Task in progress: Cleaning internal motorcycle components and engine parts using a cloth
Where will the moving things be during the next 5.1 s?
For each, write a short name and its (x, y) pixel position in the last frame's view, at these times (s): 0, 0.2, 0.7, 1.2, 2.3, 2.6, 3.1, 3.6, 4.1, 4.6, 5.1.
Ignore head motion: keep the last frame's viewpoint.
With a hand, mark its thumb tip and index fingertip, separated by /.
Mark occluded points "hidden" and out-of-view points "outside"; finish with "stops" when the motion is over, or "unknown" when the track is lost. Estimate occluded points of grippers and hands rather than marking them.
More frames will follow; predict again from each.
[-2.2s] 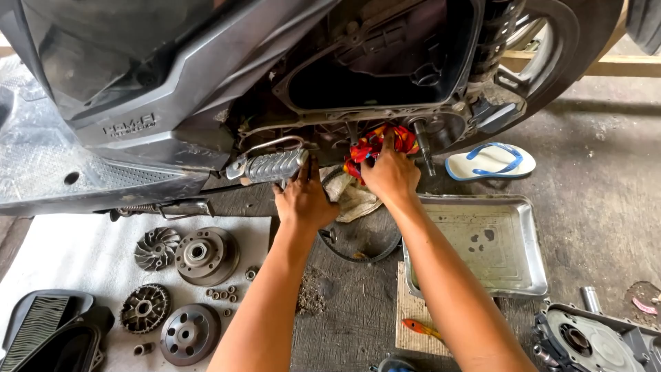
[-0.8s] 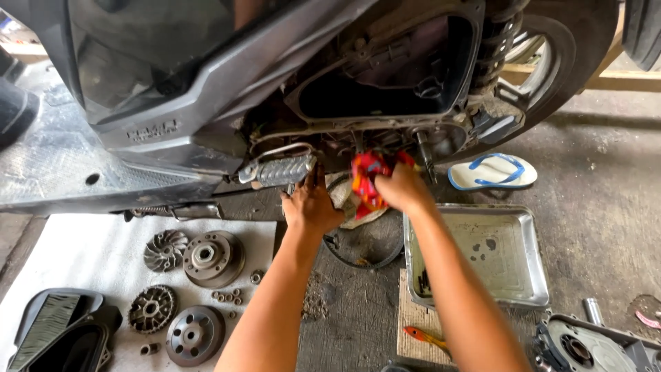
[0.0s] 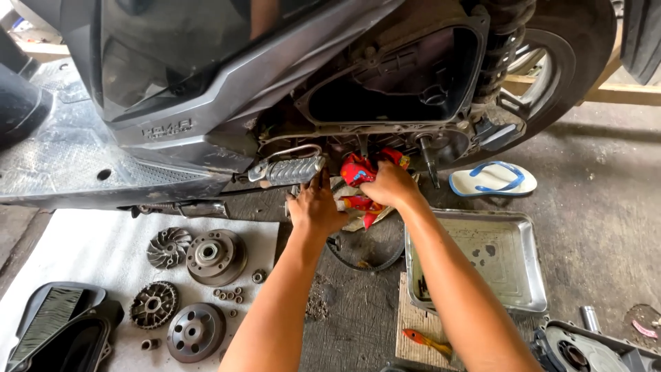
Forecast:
red patterned cloth: (367, 178) (366, 188) (353, 178) (359, 213) (350, 184) (350, 181) (364, 191) (351, 188) (378, 179) (370, 178) (364, 180)
right hand: (366, 188)/(376, 177) (366, 203)/(376, 190) (351, 192)/(363, 182) (359, 213)/(365, 205) (343, 203)/(358, 190) (344, 205)/(358, 191) (363, 205)/(366, 170) (356, 203)/(357, 164) (370, 195)/(394, 157) (366, 185)/(386, 169) (376, 195)/(383, 178)

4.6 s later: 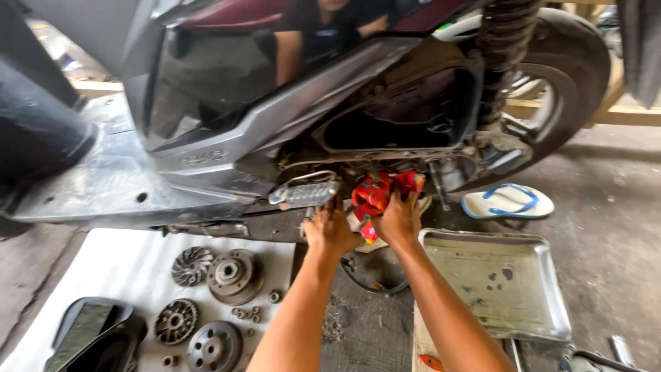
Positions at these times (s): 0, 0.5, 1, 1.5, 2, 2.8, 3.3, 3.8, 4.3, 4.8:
red patterned cloth: (378, 197) (373, 200) (375, 189) (358, 195) (353, 199) (349, 207) (312, 212) (377, 203) (363, 205) (361, 203)
left hand: (354, 236)/(336, 200) (355, 236)/(336, 198) (360, 235)/(341, 201) (356, 235)/(339, 214) (357, 236)/(337, 212) (337, 243)/(329, 210) (316, 232)/(287, 202) (353, 245)/(346, 212) (332, 221)/(322, 215) (336, 212)/(327, 213)
right hand: (374, 204)/(393, 189) (385, 214)/(392, 197) (369, 195)/(377, 193) (364, 221)/(367, 216) (363, 216)/(367, 216) (357, 219)/(362, 216) (318, 216)/(326, 207) (375, 216)/(394, 202) (360, 219)/(363, 183) (355, 215)/(363, 181)

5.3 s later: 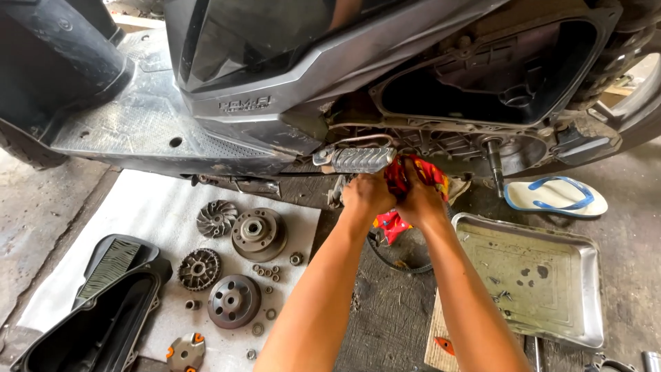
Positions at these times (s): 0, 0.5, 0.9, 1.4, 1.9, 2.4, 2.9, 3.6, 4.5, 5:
red patterned cloth: (405, 186) (399, 186) (397, 188) (400, 185) (398, 183) (398, 180) (397, 182) (396, 185) (396, 189) (383, 197)
left hand: (391, 178)/(374, 187) (358, 207)/(346, 174) (342, 205)/(334, 181) (337, 195)/(329, 182) (360, 189)/(325, 168) (370, 177)/(352, 171) (330, 173)/(321, 169) (318, 167)/(313, 155) (316, 157)/(315, 161) (343, 192)/(338, 197)
right hand: (394, 197)/(408, 163) (390, 197)/(406, 162) (396, 194)/(406, 170) (393, 194)/(405, 168) (388, 196)/(404, 165) (388, 193)/(403, 161) (390, 193)/(404, 159) (392, 195)/(406, 165) (387, 200)/(404, 166) (381, 197)/(371, 194)

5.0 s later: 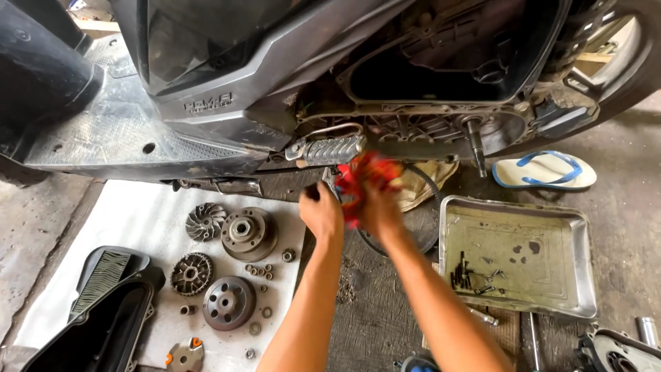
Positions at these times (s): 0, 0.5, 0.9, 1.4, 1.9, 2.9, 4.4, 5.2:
red patterned cloth: (365, 183) (371, 169) (436, 165) (373, 162) (434, 117) (469, 115) (465, 170) (448, 162)
left hand: (324, 181)/(320, 187) (354, 192)/(356, 194) (343, 190)/(349, 192) (342, 173)/(354, 183) (338, 178)/(334, 168) (338, 175)/(335, 163) (333, 178)/(334, 168) (340, 179)/(341, 174)
right hand: (362, 183)/(352, 181) (360, 160)/(374, 162) (438, 156)/(448, 159) (347, 176)/(372, 155) (429, 146)/(418, 128) (467, 130)/(467, 102) (484, 175)/(479, 160) (460, 165)/(479, 148)

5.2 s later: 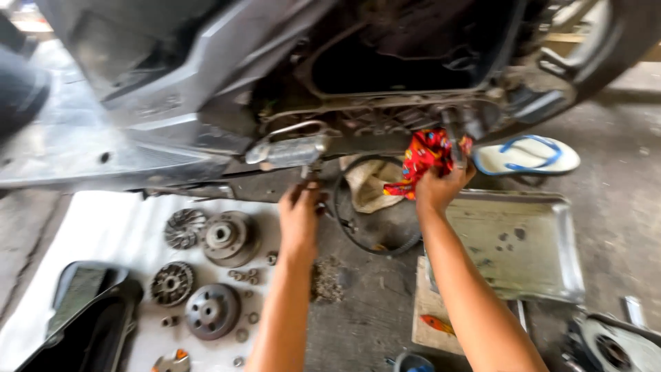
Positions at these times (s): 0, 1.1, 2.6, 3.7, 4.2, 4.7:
red patterned cloth: (424, 160) (359, 163) (359, 182) (330, 192) (386, 212) (417, 292)
left hand: (313, 185)/(315, 179) (316, 172)/(296, 150) (315, 208)/(302, 176) (315, 213)/(304, 179) (352, 210)/(334, 198) (397, 252)/(429, 251)
right hand: (436, 163)/(454, 145) (365, 169)/(367, 154) (365, 204)/(356, 192) (347, 194)/(335, 176) (384, 193)/(392, 193) (407, 266)/(416, 268)

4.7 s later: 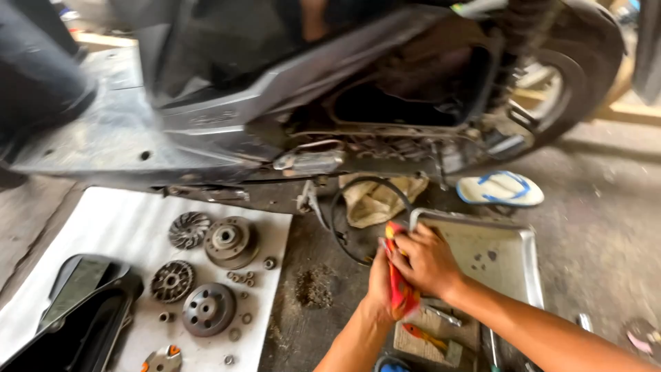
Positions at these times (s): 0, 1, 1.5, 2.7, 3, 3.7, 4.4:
red patterned cloth: (399, 273) (427, 170) (424, 173) (448, 224) (412, 198) (446, 248) (415, 225)
left hand: (384, 239)/(411, 239) (405, 267)/(412, 266) (404, 266)/(409, 269) (425, 272)/(429, 275) (414, 279)/(418, 280) (390, 270)/(396, 273) (402, 269)/(400, 252)
right hand: (391, 248)/(399, 251) (449, 134)/(419, 148) (432, 147)/(416, 154) (473, 189)/(454, 198) (435, 182)/(425, 191) (460, 217)/(458, 234) (436, 199)/(428, 204)

